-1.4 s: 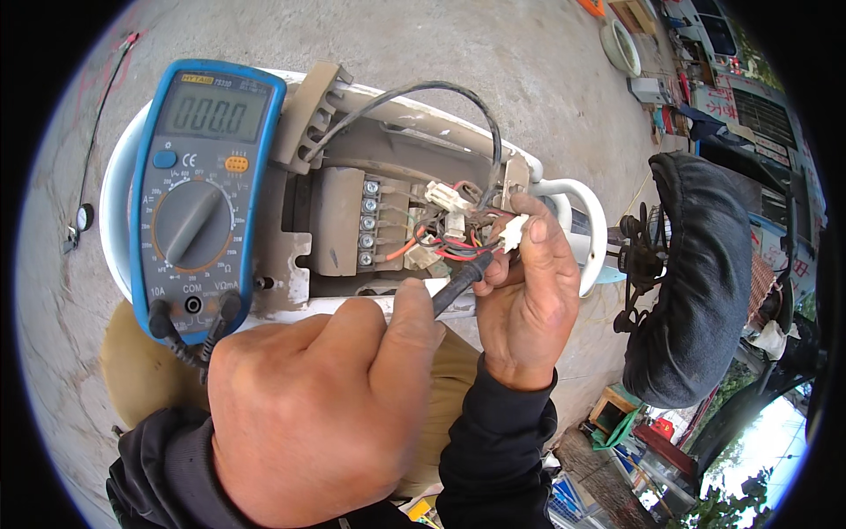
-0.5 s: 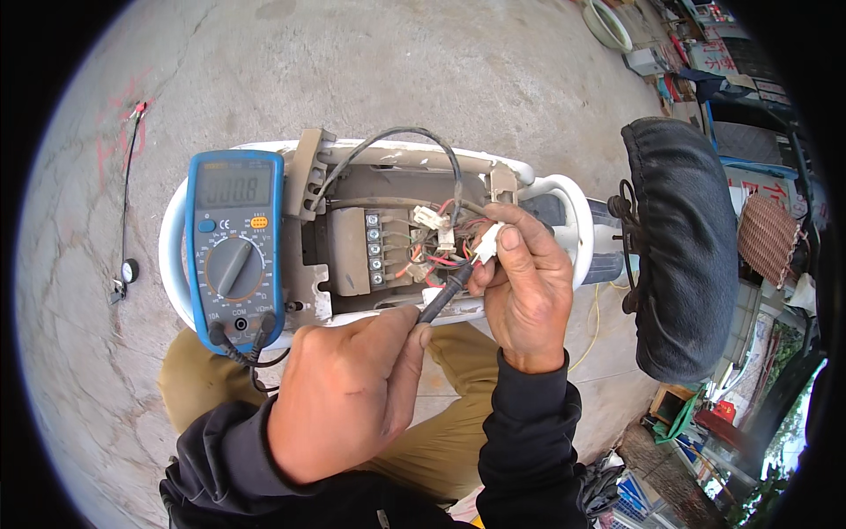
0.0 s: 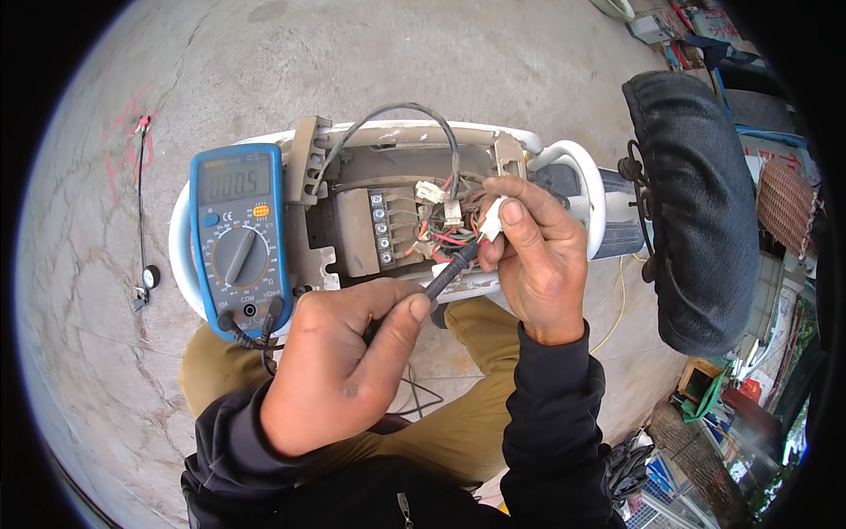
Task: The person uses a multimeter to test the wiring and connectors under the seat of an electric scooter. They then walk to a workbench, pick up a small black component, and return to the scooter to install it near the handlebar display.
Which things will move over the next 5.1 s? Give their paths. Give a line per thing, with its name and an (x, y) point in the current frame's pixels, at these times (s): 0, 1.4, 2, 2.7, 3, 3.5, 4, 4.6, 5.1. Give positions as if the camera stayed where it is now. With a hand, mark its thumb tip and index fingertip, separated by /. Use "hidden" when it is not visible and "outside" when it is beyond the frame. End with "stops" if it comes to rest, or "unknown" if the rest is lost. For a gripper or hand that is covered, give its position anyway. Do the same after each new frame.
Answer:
black multimeter probe: (447, 274) (442, 270) (357, 202) stops
grey multimeter probe: hidden hidden hidden (460, 420) (568, 376) (575, 289) (547, 256) (554, 224) (553, 239)
large white connector with red wires: (493, 220) (485, 225) (497, 181) (497, 202) stops
small white wire connector: (442, 270) (442, 270) (442, 270) (442, 270) (442, 270) hidden hidden (425, 235) (428, 238)
left hand: (425, 305)/(422, 316) (416, 308)/(417, 290) (391, 442)/(237, 332) (450, 321)/(485, 290) (438, 315)/(453, 290) (429, 286)/(454, 253) (398, 265)/(436, 230) (403, 309)/(429, 274) (389, 301)/(429, 276)
right hand: (504, 204)/(483, 181) (484, 204)/(468, 183) (518, 174)/(493, 147) (462, 420)/(467, 424) (554, 392)/(579, 377) (617, 303)/(591, 282) (552, 260)/(537, 234) (567, 227)/(548, 201) (560, 243)/(546, 214)

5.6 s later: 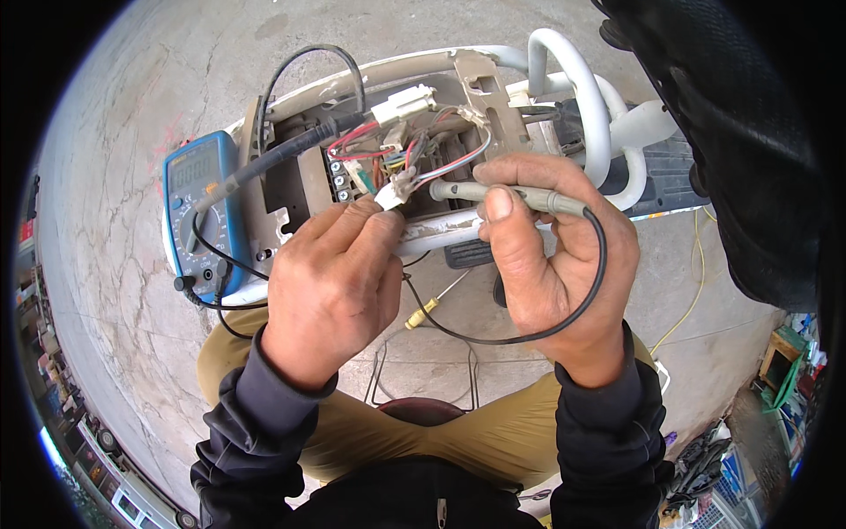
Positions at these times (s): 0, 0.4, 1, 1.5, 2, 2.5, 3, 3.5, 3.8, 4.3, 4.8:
grey multimeter probe: (509, 196) (506, 159) (498, 192) (492, 196) (488, 199) (483, 209) (470, 224) (469, 203) (491, 211) (497, 231) (519, 248)
small white wire connector: (390, 197) (371, 176) (387, 186) (390, 187) (391, 186) (393, 187) (396, 188) (416, 192) (430, 196) (436, 203) (449, 213)
left hand: (378, 254)/(393, 224) (364, 243)/(389, 205) (374, 251)/(394, 223) (373, 251)/(389, 227) (379, 250)/(389, 226) (381, 251)/(389, 228) (382, 251)/(388, 232) (400, 261)/(403, 232) (417, 263)/(411, 238) (427, 265)/(418, 241) (437, 277)/(431, 245)
right hand: (493, 191)/(485, 167) (476, 161)/(473, 135) (477, 189)/(472, 164) (469, 195)/(469, 167) (470, 202)/(467, 173) (465, 214)/(464, 183) (448, 227)/(451, 193) (444, 204)/(442, 174) (461, 221)/(467, 187) (467, 232)/(464, 196) (480, 242)/(482, 221)

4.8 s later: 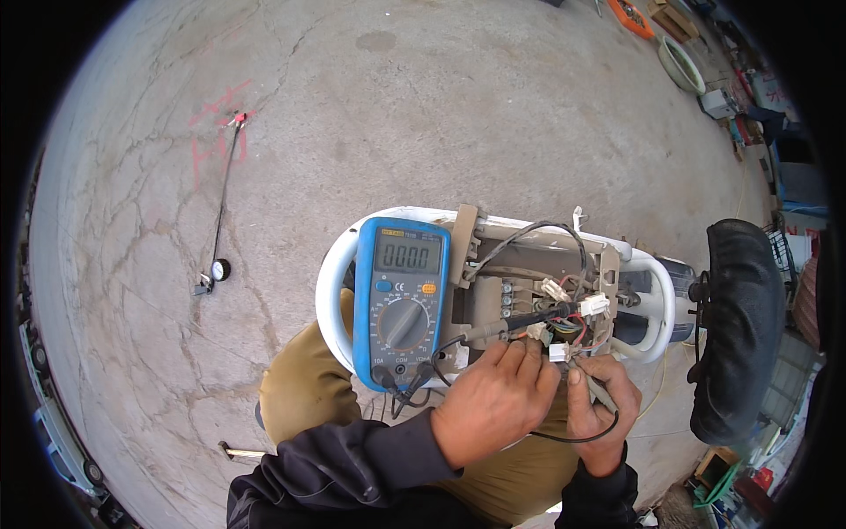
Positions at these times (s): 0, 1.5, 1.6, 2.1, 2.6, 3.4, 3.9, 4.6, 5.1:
grey multimeter probe: (595, 387) (582, 361) (581, 361) (583, 362) (583, 357) (581, 356) (582, 354) (581, 360) (577, 337)
small white wire connector: (558, 352) (551, 333) (550, 332) (549, 331) (549, 330) (549, 334) (550, 333) (551, 333) (547, 323)
left hand: (532, 388)/(536, 367) (530, 372)/(532, 361) (530, 370)/(532, 360) (527, 370)/(534, 359) (532, 371)/(532, 361) (523, 370)/(532, 358) (527, 368)/(534, 360) (530, 370)/(531, 363) (521, 363)/(532, 346)
right hand: (570, 375)/(580, 367) (566, 350)/(571, 340) (566, 350)/(571, 340) (564, 351)/(569, 342) (564, 346)/(568, 337) (565, 357)/(575, 345) (566, 351)/(575, 340) (567, 350)/(573, 340) (567, 337)/(566, 329)

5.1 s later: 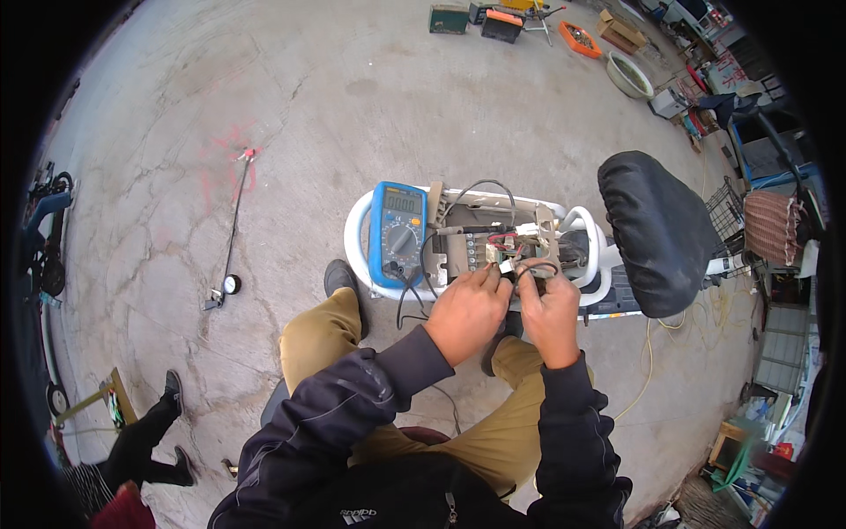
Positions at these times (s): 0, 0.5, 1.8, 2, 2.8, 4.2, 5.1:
left hand: (493, 302)/(499, 286) (372, 330)/(367, 326) (303, 316)/(292, 333) (312, 314)/(306, 319) (290, 353)/(281, 359) (328, 348)/(314, 370) (332, 369)/(318, 391)
right hand: (523, 273)/(523, 270) (521, 274)/(526, 266) (548, 343)/(548, 338) (553, 336)/(554, 330) (558, 320)/(555, 317) (544, 367)/(547, 363) (533, 373)/(537, 372)

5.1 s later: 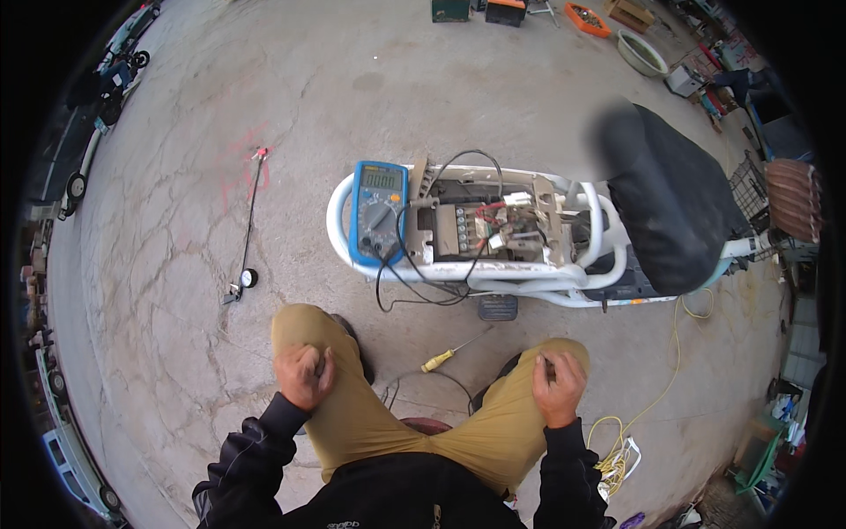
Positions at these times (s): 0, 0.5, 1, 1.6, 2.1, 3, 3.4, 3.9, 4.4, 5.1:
left hand: (327, 350)/(311, 371) (296, 340)/(280, 349) (312, 369)/(300, 361) (557, 367)/(534, 340) (678, 311)/(667, 296) (775, 332)/(773, 320) (786, 315)/(785, 304) (793, 318)/(791, 308) (791, 309)/(788, 306) unknown
right hand: (540, 358)/(543, 357) (520, 392)/(524, 395) (503, 495)/(500, 499) outside (662, 518)/(656, 520) (758, 448)/(753, 450) (751, 439)/(749, 441) (772, 398)/(769, 400) (812, 332)/(810, 332) unknown

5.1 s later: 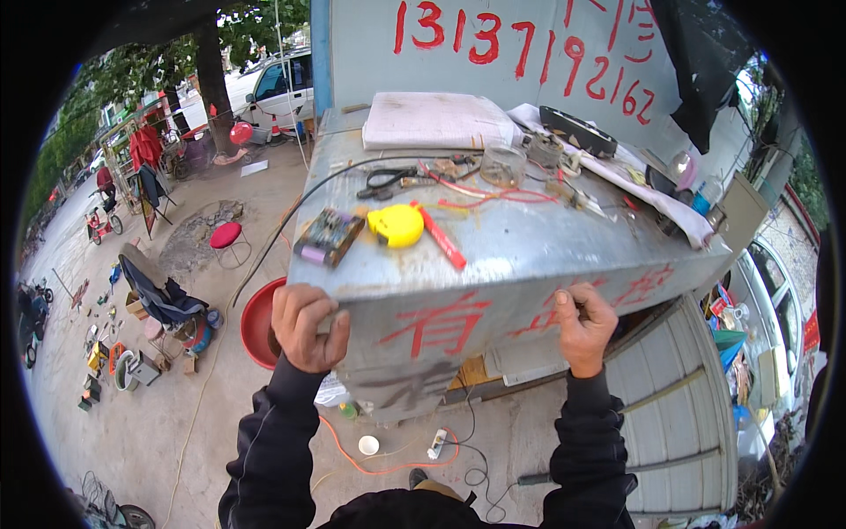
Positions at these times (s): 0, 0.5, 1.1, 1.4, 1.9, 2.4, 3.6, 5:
bunch of keys on a ring: hidden (441, 181) (462, 174) (412, 186) (449, 185) (476, 162) (472, 178) (472, 178)
keys with black loop strap: (393, 177) (393, 177) (393, 177) (393, 177) (393, 177) (393, 177) (441, 110) (413, 193)
black key with red button: (461, 160) (461, 160) (461, 160) (461, 160) (461, 160) (461, 160) (461, 160) (461, 115)
left hand: (346, 309)/(330, 306) (334, 324)/(331, 323) (341, 326)/(336, 323) (345, 326)/(339, 323) (344, 333)/(340, 327) (334, 328)/(331, 325) (341, 339)/(338, 333) (343, 336)/(336, 331)
right hand: (558, 293)/(563, 298) (455, 179)/(457, 175) (461, 151)/(461, 148) (415, 177)/(407, 177) (438, 160)/(433, 158) (489, 134)/(478, 133) (439, 102)/(438, 108) (474, 111)/(478, 110)

